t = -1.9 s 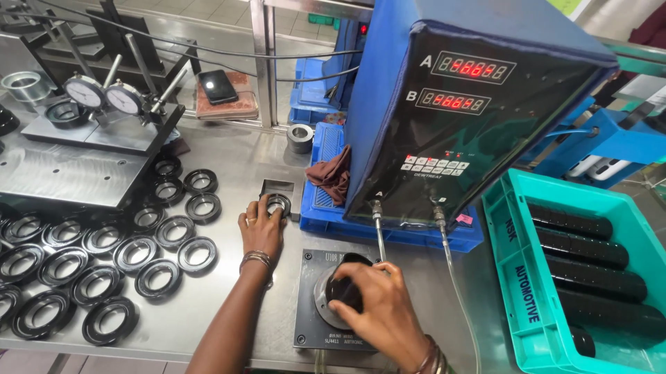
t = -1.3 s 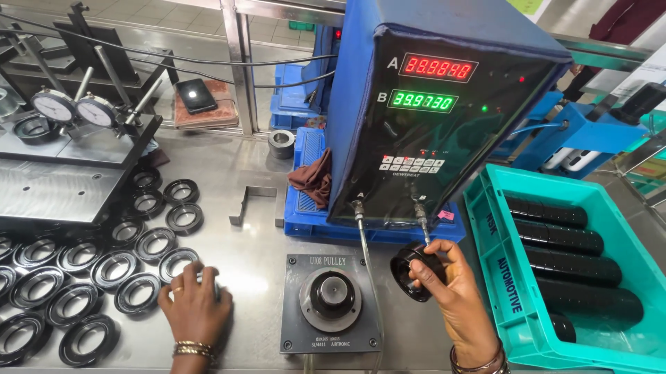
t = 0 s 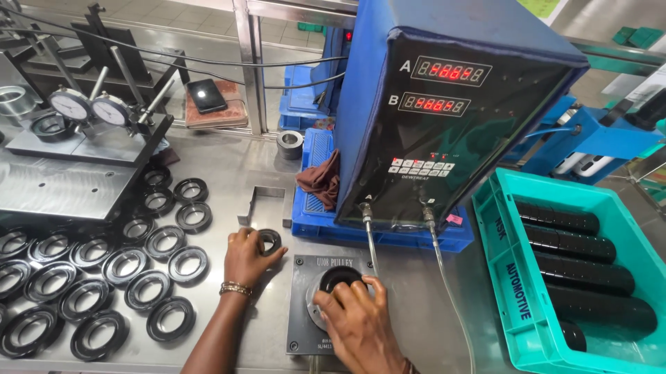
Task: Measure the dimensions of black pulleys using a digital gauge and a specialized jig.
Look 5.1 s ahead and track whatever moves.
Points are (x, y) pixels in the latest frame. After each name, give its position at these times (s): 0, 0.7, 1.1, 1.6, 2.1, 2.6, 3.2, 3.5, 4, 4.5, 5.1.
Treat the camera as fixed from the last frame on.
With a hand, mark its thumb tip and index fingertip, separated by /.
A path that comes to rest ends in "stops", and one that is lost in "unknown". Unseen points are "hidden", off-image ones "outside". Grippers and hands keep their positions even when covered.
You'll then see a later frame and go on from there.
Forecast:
black pulley: (267, 242) (267, 208) (221, 275) (209, 291) stops
black pulley: (340, 284) (339, 292) (339, 292) (339, 293) (342, 274) (260, 235) (268, 207) (250, 255) (225, 260) stops
black pulley: hidden (380, 273) (399, 267) (412, 267) (396, 272) (331, 289) (339, 297) (339, 297) (339, 294) (341, 290) (269, 235)
black pulley: hidden hidden hidden hidden hidden hidden hidden hidden (584, 306) (477, 273) (341, 285)
left hand: (285, 251)/(260, 252) (277, 224)/(269, 216) (242, 280)/(218, 279) (361, 320)/(341, 268) (361, 303)/(336, 273) (280, 244)/(257, 245) (278, 223)/(270, 216) (260, 276)/(244, 267) (365, 325)/(342, 265) (361, 317)/(347, 271) (286, 249)/(269, 239)
right hand: (324, 316)/(317, 296) (369, 277)/(382, 259) (386, 269)/(399, 254) (397, 268)/(412, 257) (380, 274)/(394, 263) (313, 310)/(324, 298) (550, 315)/(570, 313) (553, 321)/(562, 322) (566, 299)/(585, 295) (479, 282)/(494, 265) (351, 319)/(317, 300)

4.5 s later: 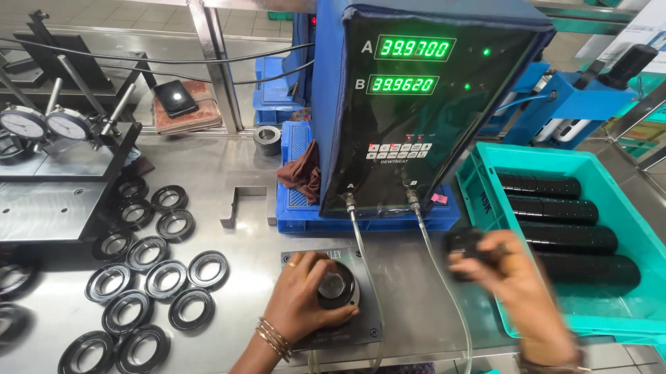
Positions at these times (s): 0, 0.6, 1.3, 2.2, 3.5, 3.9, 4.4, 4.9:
black pulley: (208, 270) (208, 270) (209, 266) (75, 279) (87, 268) stops
black pulley: (333, 286) (256, 237) (247, 256) (120, 264) (140, 236) stops
black pulley: (465, 255) (330, 282) (330, 288) (330, 288) (248, 225) (249, 207) (167, 274) (167, 274)
black pulley: hidden hidden (382, 262) (393, 250) (332, 288) stops
black pulley: (166, 279) (166, 279) (166, 276) hidden (47, 303) stops
black pulley: (148, 253) (148, 253) (148, 253) (42, 269) (37, 271) stops
black pulley: (128, 313) (128, 313) (128, 313) outside outside stops
left hand: (353, 312)/(334, 267) (274, 250)/(256, 242) (251, 274)/(236, 259) (140, 286)/(125, 267) (268, 234)/(252, 225) (268, 226)/(260, 212) (330, 281)/(308, 249) (355, 318)/(341, 266)
right hand: (467, 263)/(481, 245) (341, 316)/(305, 301) (375, 276)/(383, 255) (388, 263)/(399, 240) (358, 289)/(367, 277) (545, 282)/(561, 289) (543, 272)/(551, 272) (527, 249)/(537, 239)

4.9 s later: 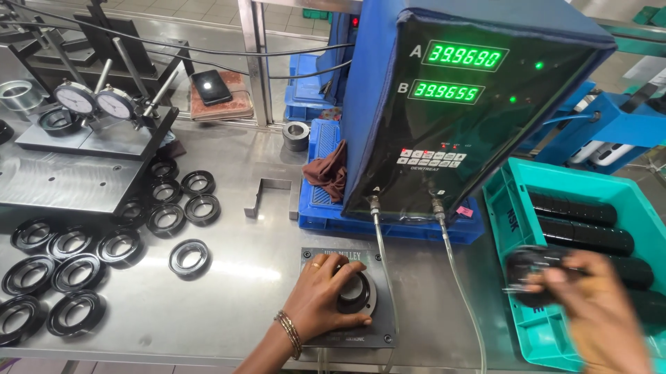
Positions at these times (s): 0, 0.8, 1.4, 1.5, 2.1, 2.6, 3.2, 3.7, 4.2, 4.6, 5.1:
black pulley: (189, 258) (189, 258) (189, 258) (193, 256) (120, 278) stops
black pulley: (350, 290) (279, 220) (267, 241) (247, 247) (176, 244) stops
black pulley: (534, 275) (352, 278) (346, 290) (346, 290) (349, 286) (353, 281) (280, 224) (279, 202) (231, 245) stops
black pulley: hidden hidden (398, 278) (416, 276) (431, 267) (417, 270) (348, 290) (347, 288) (347, 288) (349, 290) (335, 246)
left hand: (369, 323)/(359, 269) (301, 234)/(283, 224) (286, 249)/(266, 236) (267, 259)/(245, 251) (373, 317)/(356, 266) (373, 310)/(355, 263) (298, 240)/(283, 226) (287, 223)/(279, 214) (308, 283)/(291, 258) (359, 321)/(355, 270) (358, 269)/(330, 243)
right hand: (556, 274)/(567, 264) (336, 312)/(331, 296) (393, 281)/(405, 266) (417, 269)/(426, 260) (433, 261)/(444, 261) (416, 265)/(428, 263) (349, 294)/(365, 278) (548, 282)/(544, 257) (558, 312)/(570, 294) (573, 306)/(564, 300) (485, 276)/(498, 256)

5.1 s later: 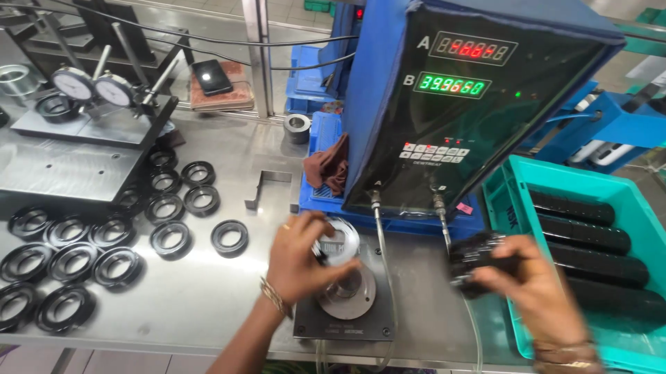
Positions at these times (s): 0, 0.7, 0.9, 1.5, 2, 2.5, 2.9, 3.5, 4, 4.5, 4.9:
black pulley: (335, 241) (274, 199) (273, 195) (182, 234) stops
black pulley: (479, 265) (349, 268) (346, 269) (342, 287) (346, 284) (301, 219) (272, 217) (243, 251) (192, 264) stops
black pulley: hidden hidden hidden (408, 271) (418, 269) (355, 271) (342, 282) (341, 285) (344, 284) (353, 273) (275, 222)
black pulley: hidden hidden hidden hidden hidden hidden hidden (406, 267) (415, 265) (409, 266) (339, 281)
left hand: (357, 264)/(329, 237) (287, 216)/(280, 204) (283, 212)/(275, 205) (238, 249)/(215, 230) (358, 322)/(357, 265) (323, 234)/(299, 216) (291, 230)/(273, 219) (264, 263)/(244, 253) (351, 286)/(336, 257) (367, 298)/(350, 253) (292, 229)/(263, 219)
right hand: (483, 273)/(495, 253) (339, 301)/(321, 289) (333, 307)/(322, 294) (405, 269)/(409, 258) (417, 265)/(420, 256) (347, 290)/(353, 278) (332, 312)/(324, 303) (408, 265)/(418, 256) (410, 265)/(427, 261) (398, 269)/(419, 265) (321, 303)/(336, 296)

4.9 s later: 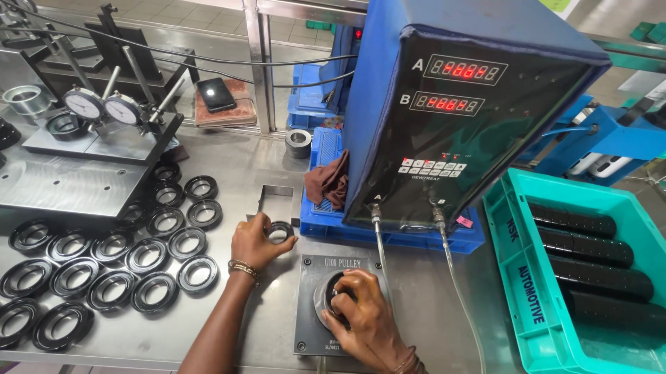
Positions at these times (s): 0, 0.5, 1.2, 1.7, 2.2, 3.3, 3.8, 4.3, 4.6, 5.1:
black pulley: (198, 274) (198, 274) (198, 274) (198, 274) (198, 274) (198, 274) (185, 278) (138, 283) stops
black pulley: (278, 234) (276, 210) (173, 303) stops
black pulley: (342, 292) (348, 299) (348, 299) (353, 300) (351, 300) (272, 209) (245, 249) (200, 261) stops
black pulley: hidden hidden hidden hidden (635, 328) (347, 288) (348, 295) (345, 298) (348, 300) (297, 230)
black pulley: hidden hidden hidden hidden hidden hidden hidden (392, 280) (406, 278) (363, 284)
left hand: (295, 240)/(266, 231) (291, 227)/(283, 216) (292, 288)/(278, 266) (371, 336)/(361, 279) (369, 331)/(359, 280) (283, 226)/(277, 216) (263, 262)/(244, 259) (231, 280)/(213, 263) (369, 333)/(353, 275) (321, 241)/(290, 221)
right hand: (324, 315)/(339, 307) (577, 305)/(576, 283) (590, 331)/(628, 328) (586, 328)/(597, 331) (619, 315)/(626, 305) (328, 320)/(316, 305) (334, 315)/(336, 293) (386, 283)/(391, 267) (403, 278)/(408, 264) (351, 301)/(358, 284)

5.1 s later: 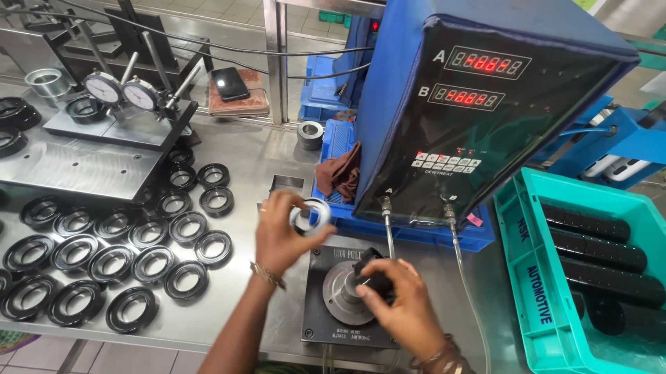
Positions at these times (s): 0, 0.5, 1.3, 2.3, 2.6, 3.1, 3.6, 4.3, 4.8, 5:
black pulley: (310, 217) (285, 209) (230, 286) stops
black pulley: (373, 274) (353, 283) (355, 287) (285, 219) (284, 200) (249, 252) (231, 254) stops
black pulley: hidden hidden (410, 266) (352, 286) (352, 286) (352, 286) (355, 289) (278, 226) (278, 211) (281, 198)
black pulley: hidden hidden hidden hidden hidden (622, 292) (493, 264) (340, 284) (345, 288) (345, 288)
left hand: (332, 230)/(302, 209) (293, 227)/(286, 218) (346, 297)/(325, 261) (302, 236)/(283, 227) (294, 217)/(286, 208) (263, 267)/(240, 259) (376, 317)/(360, 267) (300, 231)/(277, 227) (295, 226)/(284, 215) (290, 217)/(285, 207)
right hand: (361, 289)/(368, 273) (336, 306)/(337, 290) (403, 262)/(412, 251) (405, 265)/(418, 259) (571, 278)/(606, 272) (625, 274)/(643, 268) (517, 249)/(515, 242) (326, 306)/(332, 286) (622, 255)/(614, 257) (589, 279)/(607, 285)

